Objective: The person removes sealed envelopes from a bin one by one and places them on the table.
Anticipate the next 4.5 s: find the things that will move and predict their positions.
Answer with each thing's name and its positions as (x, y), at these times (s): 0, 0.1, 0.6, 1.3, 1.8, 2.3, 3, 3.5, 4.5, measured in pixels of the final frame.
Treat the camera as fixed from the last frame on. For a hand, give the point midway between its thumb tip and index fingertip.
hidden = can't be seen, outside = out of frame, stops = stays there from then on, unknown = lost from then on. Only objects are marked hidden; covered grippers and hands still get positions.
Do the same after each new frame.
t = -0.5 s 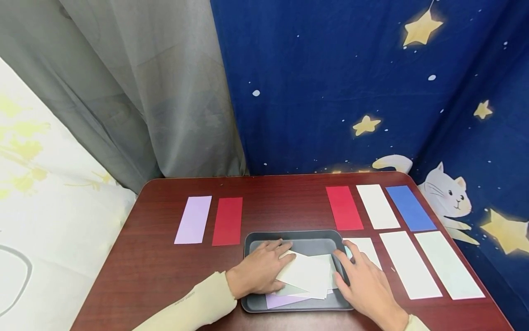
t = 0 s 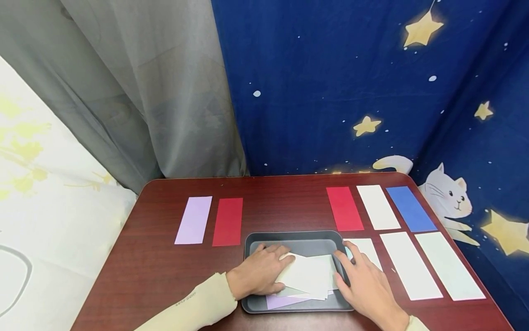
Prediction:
cream envelope: (296, 272) (296, 271) (295, 265) (280, 243) (260, 225) (234, 216) (191, 208) (159, 213) (155, 217)
left hand: (285, 272) (286, 271) (285, 265) (270, 245) (249, 229) (224, 220) (181, 216) (152, 221) (159, 219)

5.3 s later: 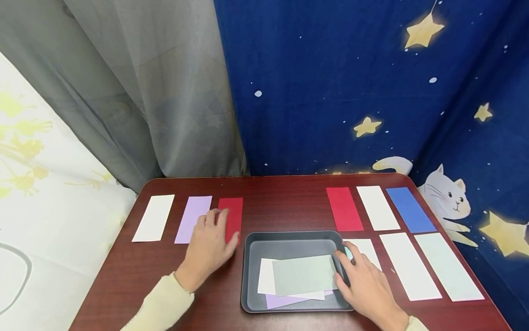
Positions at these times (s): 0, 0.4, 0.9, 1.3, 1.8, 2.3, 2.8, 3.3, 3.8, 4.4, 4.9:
gray-green envelope: (305, 276) (305, 276) (305, 276) (306, 275) (305, 274) (303, 273) (296, 263) (274, 253) (241, 252) (199, 254) (159, 266)
left hand: (226, 222) (267, 248) (291, 275) (293, 281) (293, 282) (291, 279) (282, 270) (260, 258) (228, 259) (184, 264) (146, 277)

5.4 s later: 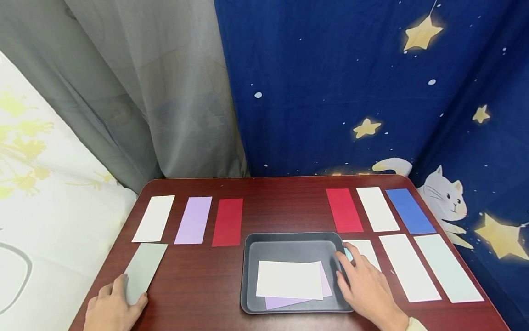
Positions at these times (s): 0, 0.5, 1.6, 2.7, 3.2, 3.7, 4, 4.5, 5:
pale pink envelope: (289, 279) (289, 279) (289, 279) (289, 279) (288, 273) (283, 265) (268, 261) (237, 267) (202, 274)
left hand: (127, 286) (129, 285) (237, 257) (278, 279) (278, 275) (271, 269) (256, 267) (226, 271) (193, 280)

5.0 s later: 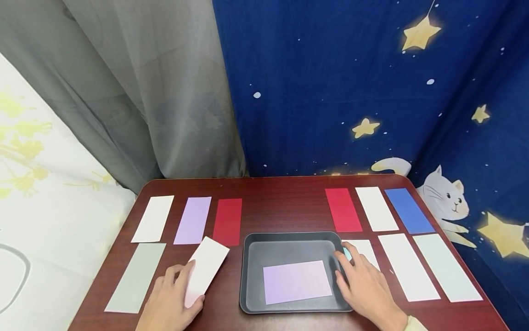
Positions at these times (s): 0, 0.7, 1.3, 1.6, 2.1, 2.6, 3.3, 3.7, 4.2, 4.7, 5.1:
pale pink envelope: (201, 274) (178, 284) stops
lavender envelope: (297, 281) (297, 281) (297, 281) (297, 281) (297, 281) (296, 281) (295, 280) (298, 276) (287, 261) (264, 259) (237, 263)
left hand: (192, 280) (173, 287) (180, 279) (203, 269) (252, 267) (278, 284) (280, 283) (281, 280) (272, 268) (250, 265) (226, 271)

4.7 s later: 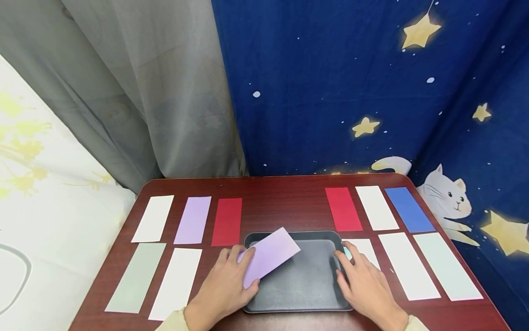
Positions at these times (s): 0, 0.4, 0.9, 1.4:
lavender envelope: (264, 258) (237, 263) (221, 275) (216, 284)
left hand: (250, 264) (226, 270) (211, 287) (209, 296)

